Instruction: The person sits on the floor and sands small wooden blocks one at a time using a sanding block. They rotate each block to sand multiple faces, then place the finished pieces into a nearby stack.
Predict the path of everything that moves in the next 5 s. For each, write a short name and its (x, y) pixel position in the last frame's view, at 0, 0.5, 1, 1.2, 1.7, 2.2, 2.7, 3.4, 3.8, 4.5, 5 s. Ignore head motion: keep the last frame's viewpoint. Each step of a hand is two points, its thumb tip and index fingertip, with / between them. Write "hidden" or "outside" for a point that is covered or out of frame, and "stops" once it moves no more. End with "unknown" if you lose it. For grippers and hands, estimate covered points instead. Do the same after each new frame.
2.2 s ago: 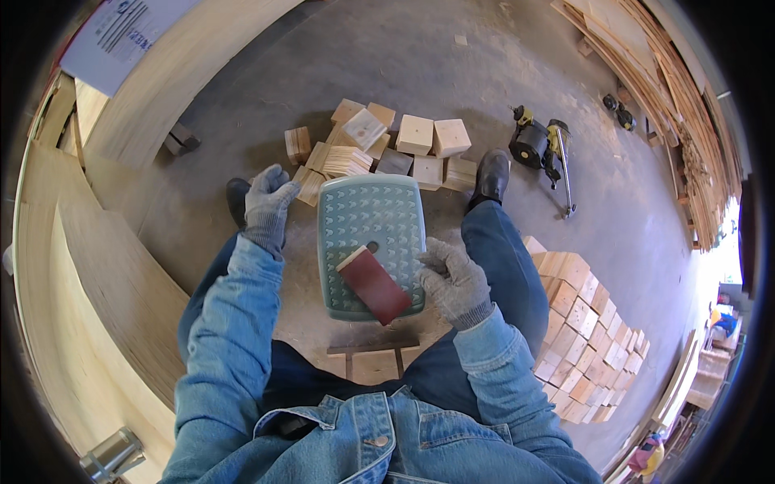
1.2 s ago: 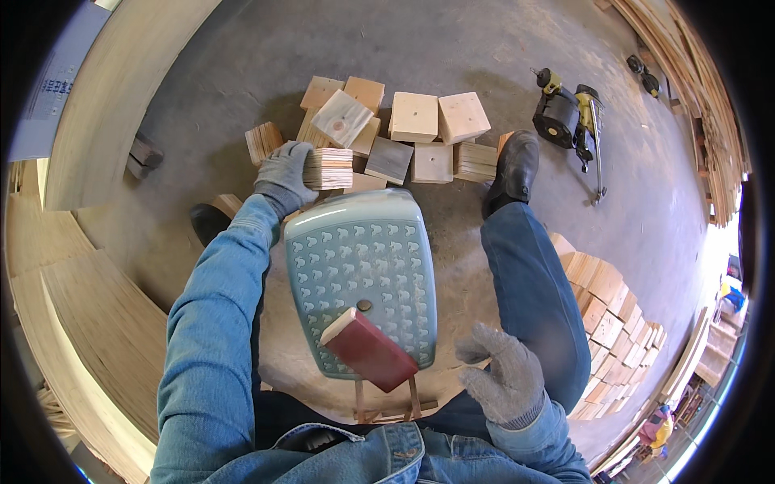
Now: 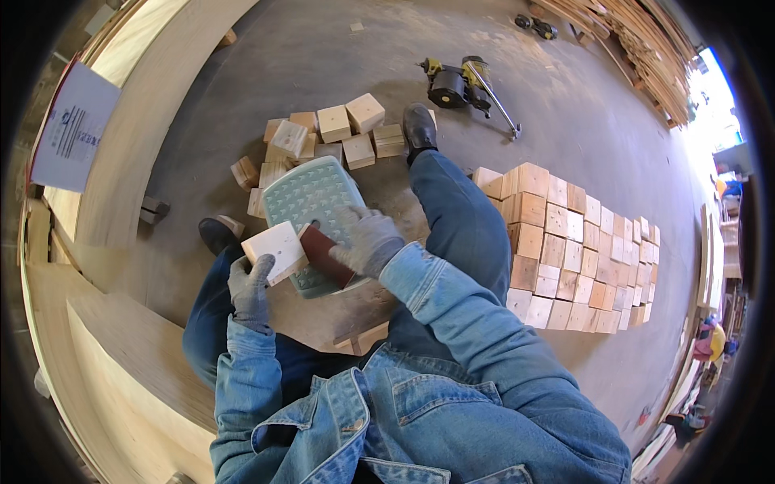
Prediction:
layered plywood block: (275, 252) (262, 237) (257, 232) (263, 234) (278, 234) (295, 234) (314, 225) (319, 220) (333, 220) (331, 203) (338, 205)
red sanding block: (325, 255) (325, 255) (325, 255) (325, 255) (318, 246) (356, 217) (356, 215) (330, 239) (315, 209) (317, 238) (327, 246)
left hand: (266, 257)/(256, 254) (235, 254)/(254, 239) (237, 249)/(250, 234) (245, 248)/(255, 238) (273, 239)/(262, 243) (291, 239)/(269, 242) (324, 257)/(285, 226) (319, 243)/(317, 198) (347, 236)/(312, 203) stops
right hand: (337, 252)/(345, 210) (341, 221)/(369, 201) (342, 217)/(366, 194) (345, 222)/(362, 188) (326, 274)/(331, 220) (356, 244)/(372, 200) (354, 237)/(373, 195) (346, 271)/(335, 232) (329, 236)/(321, 199) (333, 263)/(320, 229) (343, 272)/(332, 236)

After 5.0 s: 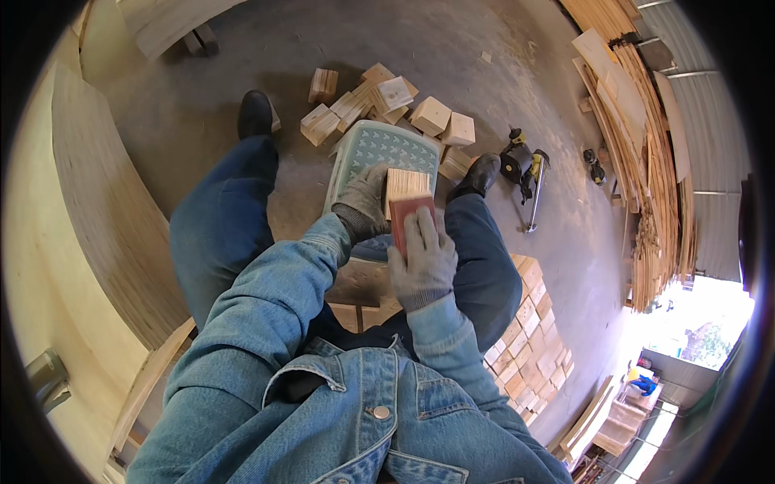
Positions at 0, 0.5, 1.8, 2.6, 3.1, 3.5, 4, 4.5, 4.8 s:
layered plywood block: (407, 186) hidden (408, 192) (408, 192) (394, 210) (404, 190) (404, 189) (404, 187) (397, 212)
red sanding block: (413, 223) (417, 150) (415, 236) (412, 240) (413, 143) (412, 230) (408, 142) (409, 220) (414, 143)
right hand: (395, 251)/(412, 215) (398, 177)/(414, 146) (398, 268)/(407, 234) (394, 272)/(402, 237) (395, 171)/(406, 139) (393, 262)/(402, 228) (390, 174)/(399, 144) (393, 253)/(401, 216) (395, 173)/(404, 142)

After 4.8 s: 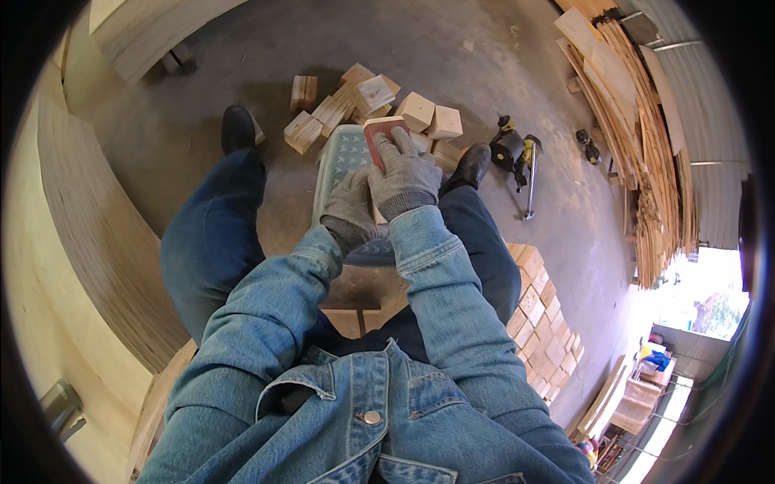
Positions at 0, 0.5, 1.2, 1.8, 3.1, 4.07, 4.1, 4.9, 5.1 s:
layered plywood block: (380, 212) (386, 188) (374, 189) (366, 199) (385, 193) (391, 195) (390, 194) (391, 195) (385, 196)
red sanding block: (386, 140) (395, 228) (397, 202) (399, 143) (407, 231) (415, 233) (414, 229) (417, 234) (413, 206)
right hand: (372, 173)/(378, 140) (383, 263)/(385, 229) (382, 239)/(387, 205) (382, 173)/(389, 144) (394, 264)/(400, 229) (400, 265)/(407, 230) (400, 262)/(407, 228) (400, 268)/(407, 234) (400, 239)/(405, 204)

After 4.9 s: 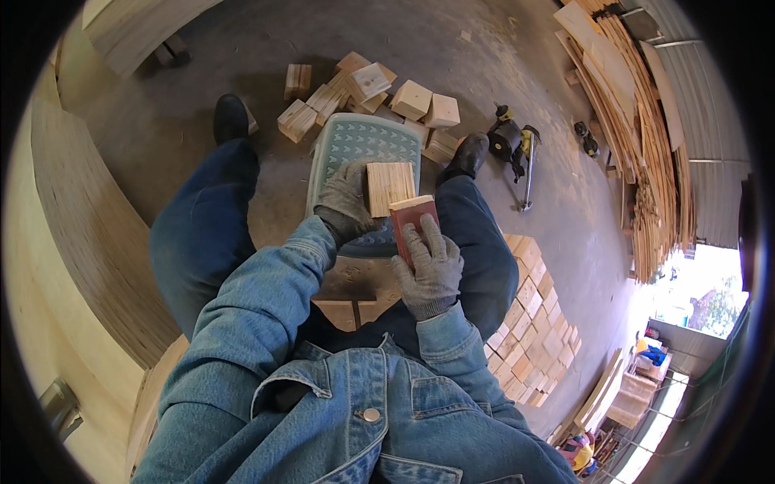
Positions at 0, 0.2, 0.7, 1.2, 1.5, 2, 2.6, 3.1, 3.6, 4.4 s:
layered plywood block: (390, 186) (383, 187) (379, 188) (383, 190) (384, 188) (379, 190) (390, 183) (377, 208) (388, 182) (386, 191)
red sanding block: (415, 226) (412, 197) (411, 180) (411, 161) (416, 158) (409, 179) (402, 224) (381, 137) (394, 229) (438, 198)
right hand: (398, 260)/(406, 226) (398, 231)/(404, 195) (395, 217)/(405, 182) (399, 195)/(408, 161) (401, 192)/(413, 156) (397, 214)/(406, 178) (389, 260)/(394, 225) (372, 170)/(379, 136) (383, 267)/(386, 233) (426, 212)/(441, 187)

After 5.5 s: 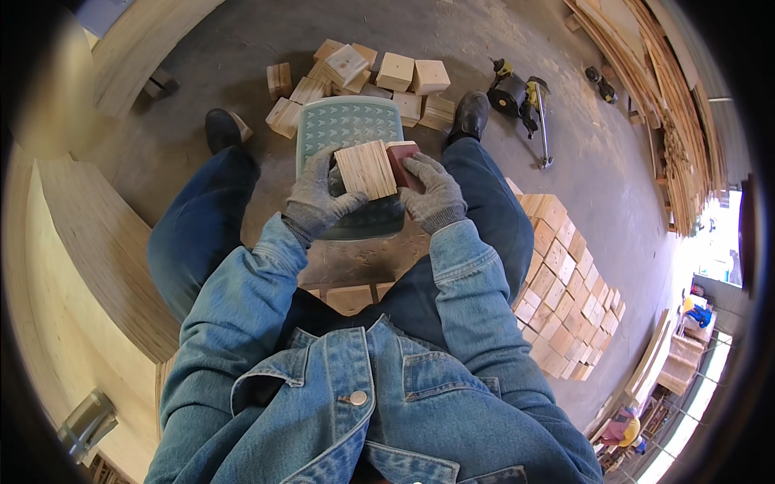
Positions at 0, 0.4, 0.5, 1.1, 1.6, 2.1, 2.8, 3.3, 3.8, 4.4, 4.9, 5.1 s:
red sanding block: (406, 167) (412, 173) (412, 174) (411, 187) (413, 177) (408, 170) (404, 196) (383, 132) (401, 203) (383, 138) (367, 162) (358, 117)
left hand: (363, 198)/(335, 147) (360, 202)/(344, 157) (359, 203)/(344, 159) (367, 220)/(345, 162) (372, 210)/(349, 154) (346, 157)/(351, 144) (381, 199)/(360, 145) (388, 196)/(373, 151) (385, 189)/(373, 156) (387, 189)/(372, 149) stops
right hand: (399, 194)/(406, 161) (405, 201)/(416, 168) (406, 202)/(418, 170) (404, 216)/(414, 181) (404, 209)/(416, 174) (400, 199)/(412, 167) (395, 235)/(400, 200) (378, 168)/(379, 134) (391, 242)/(393, 205) (375, 177)/(377, 139) (366, 201)/(364, 162) (350, 149)/(357, 115)

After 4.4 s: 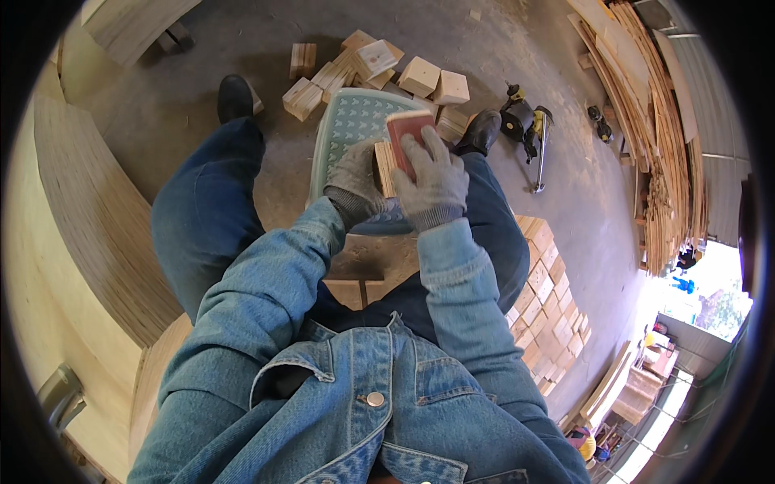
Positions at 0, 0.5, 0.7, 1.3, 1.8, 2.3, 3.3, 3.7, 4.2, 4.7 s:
layered plywood block: (386, 169) (375, 172) (384, 179) (391, 151) (384, 158) (386, 169) (402, 170) (399, 164) stops
red sanding block: (412, 140) (393, 161) (391, 115) (396, 182) (405, 176) (408, 128) (401, 115) (429, 209) (418, 114) (421, 206)
right hand: (397, 177)/(406, 140) (385, 198)/(390, 160) (378, 145)/(390, 112) (390, 216)/(393, 179) (395, 214)/(403, 177) (400, 162)/(407, 128) (398, 137)/(405, 110) (412, 239)/(428, 204) (407, 143)/(416, 113) (408, 241)/(415, 208)

